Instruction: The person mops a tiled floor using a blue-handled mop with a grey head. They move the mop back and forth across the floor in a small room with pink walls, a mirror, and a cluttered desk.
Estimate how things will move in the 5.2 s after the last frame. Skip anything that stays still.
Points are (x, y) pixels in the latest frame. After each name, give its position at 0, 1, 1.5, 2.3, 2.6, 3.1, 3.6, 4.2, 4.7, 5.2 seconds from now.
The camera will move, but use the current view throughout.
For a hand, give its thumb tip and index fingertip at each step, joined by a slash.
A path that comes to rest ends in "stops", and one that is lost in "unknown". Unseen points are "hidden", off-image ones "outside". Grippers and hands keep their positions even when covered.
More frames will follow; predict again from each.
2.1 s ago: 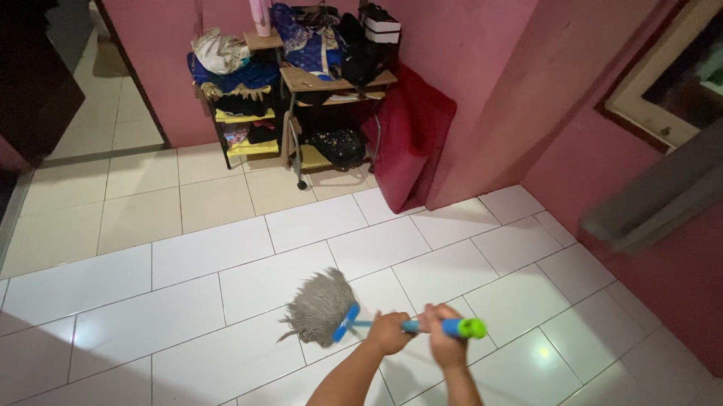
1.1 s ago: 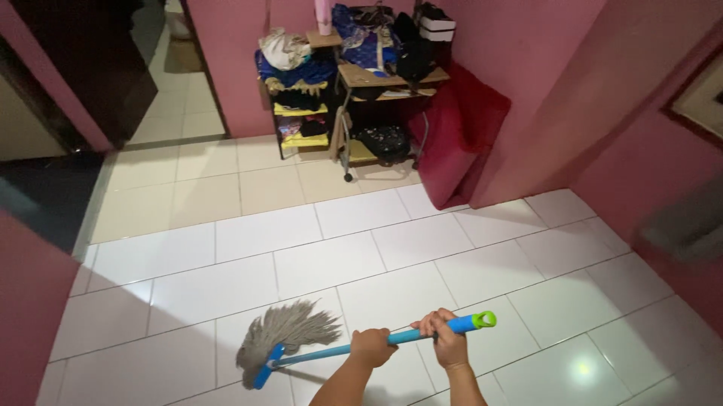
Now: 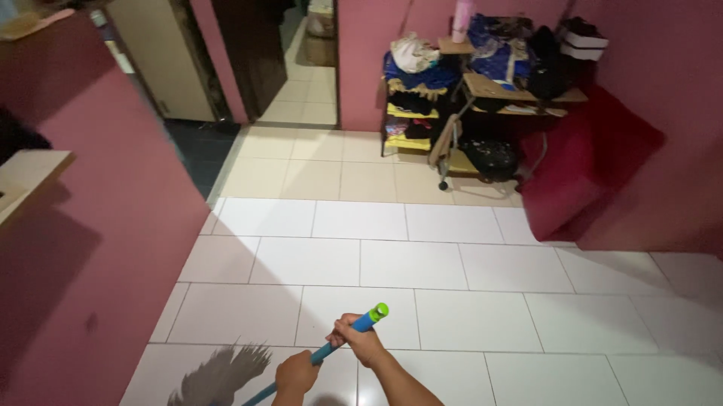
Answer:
blue-handled mop with grey head: (267, 392) outside (289, 393) (256, 266) (235, 310) (207, 389) outside (204, 320) (251, 205) (291, 209)
left hand: (322, 361)/(312, 370) outside (321, 345)/(319, 334) (306, 266)/(306, 265) (295, 275)/(293, 281) (244, 325)/(245, 336) (234, 362)/(237, 377) (224, 291)/(212, 290) (284, 207)/(278, 196) (325, 182)/(321, 189)
right hand: (335, 322)/(339, 335) (308, 360)/(323, 363) (330, 312)/(346, 311) (312, 228)/(322, 237) (302, 229)/(315, 238) (227, 273)/(244, 274) (190, 315)/(212, 307) (217, 249)/(228, 241) (288, 161)/(297, 167) (324, 131)/(336, 137)

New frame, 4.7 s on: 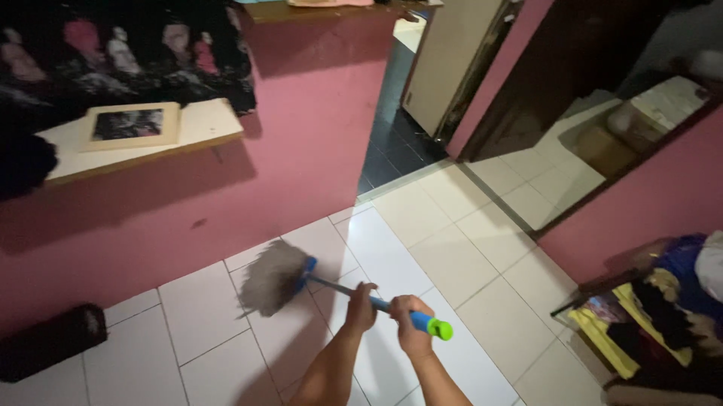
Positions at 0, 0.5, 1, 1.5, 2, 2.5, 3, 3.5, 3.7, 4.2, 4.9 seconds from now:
blue-handled mop with grey head: (333, 285) (355, 339) outside outside outside outside (484, 341) (506, 345) (485, 336) (445, 293) (414, 226)
left hand: (371, 302)/(377, 286) (427, 339)/(416, 337) (332, 379)/(323, 373) outside outside (349, 387)/(350, 376) (498, 351)/(504, 344) (542, 370)/(541, 368) (517, 358)/(517, 356) (459, 314)/(459, 311) (416, 221)/(415, 218)
right hand: (396, 300)/(398, 318) (475, 312)/(484, 334) (363, 337)/(371, 352) outside outside (384, 398)/outside (564, 366)/(569, 383) (646, 382)/(641, 398) (609, 365)/(599, 376) (513, 319)/(511, 329) (380, 244)/(375, 245)

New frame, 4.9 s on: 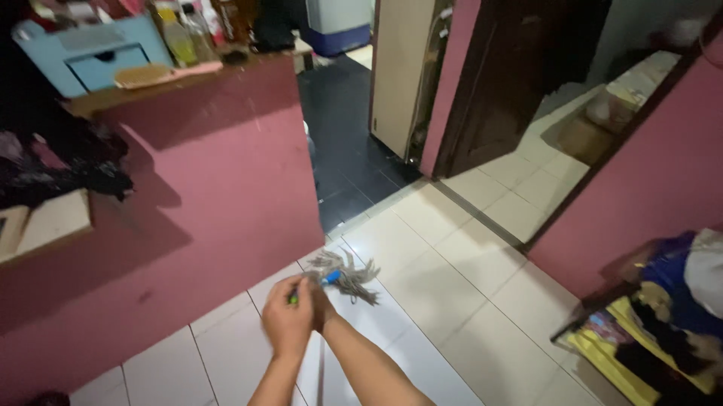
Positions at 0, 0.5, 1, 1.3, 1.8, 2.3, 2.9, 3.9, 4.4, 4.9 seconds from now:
blue-handled mop with grey head: (321, 282) (312, 285) (366, 292) (416, 312) (490, 357) (488, 377) (422, 333) outside outside outside
left hand: (302, 283)/(304, 279) (244, 277)/(242, 270) (292, 274)/(295, 272) (334, 290)/(336, 288) (425, 301)/(428, 303) (414, 279)/(416, 282) (330, 267)/(327, 272) (511, 380)/(504, 373) outside outside
right hand: (297, 302)/(293, 304) (266, 304)/(267, 303) (310, 299)/(312, 299) (350, 311)/(355, 310) (434, 339)/(432, 336) (438, 355)/(440, 351) (365, 324)/(370, 323) outside outside outside

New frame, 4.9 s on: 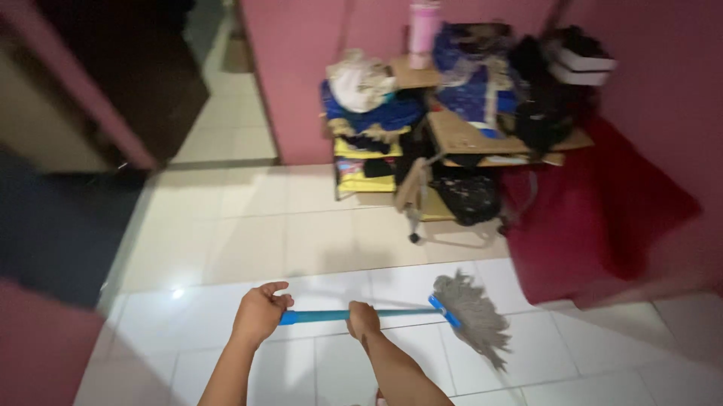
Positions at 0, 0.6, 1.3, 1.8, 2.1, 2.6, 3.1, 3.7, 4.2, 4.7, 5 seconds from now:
blue-handled mop with grey head: (386, 312) (203, 366) (268, 360) (402, 325) (466, 341) (442, 366) outside outside outside outside outside
left hand: (280, 301)/(287, 288) outside outside (301, 362)/(300, 351) (384, 350)/(389, 339) (344, 365)/(347, 356) outside outside outside outside outside
right hand: (351, 319)/(354, 320) (179, 397)/(173, 402) (215, 400)/(224, 390) (363, 346)/(361, 344) (422, 353)/(426, 350) (394, 365)/(399, 367) outside outside outside outside outside

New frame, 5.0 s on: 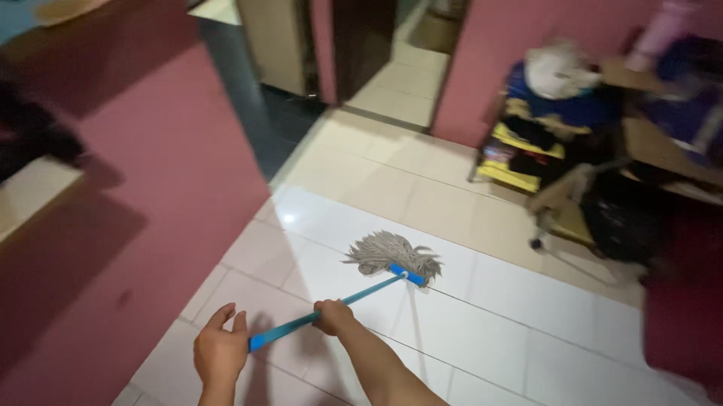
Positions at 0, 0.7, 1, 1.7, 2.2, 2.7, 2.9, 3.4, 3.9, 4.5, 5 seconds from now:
blue-handled mop with grey head: (361, 293) (510, 328) (556, 356) outside (460, 378) (324, 362) (268, 366) (206, 374) (240, 301) (261, 241) (216, 284)
left hand: (240, 315)/(235, 307) (423, 303)/(417, 294) (472, 336)/(467, 327) (505, 365)/(505, 354) (370, 368)/(369, 365) outside outside outside (165, 397)/(158, 389) (212, 293)/(225, 303) (160, 351)/(169, 346)
right hand: (311, 323)/(318, 319) (447, 330)/(450, 327) (487, 357)/(492, 351) (504, 388)/(515, 390) (406, 369)/(409, 365) (292, 375)/(287, 364) (243, 390)/(236, 381) outside (228, 341)/(228, 342) (260, 278)/(249, 275) (221, 322)/(210, 317)

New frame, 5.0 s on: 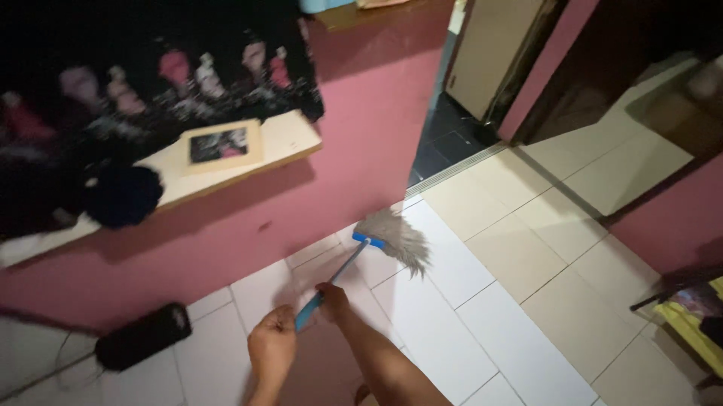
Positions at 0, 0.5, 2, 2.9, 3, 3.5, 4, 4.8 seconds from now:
blue-handled mop with grey head: (342, 268) (299, 330) outside outside outside outside outside outside
left hand: (286, 311)/(291, 308) (188, 394)/(196, 390) outside outside outside outside outside outside
right hand: (323, 298)/(316, 286) (262, 365)/(257, 356) outside outside outside outside outside outside

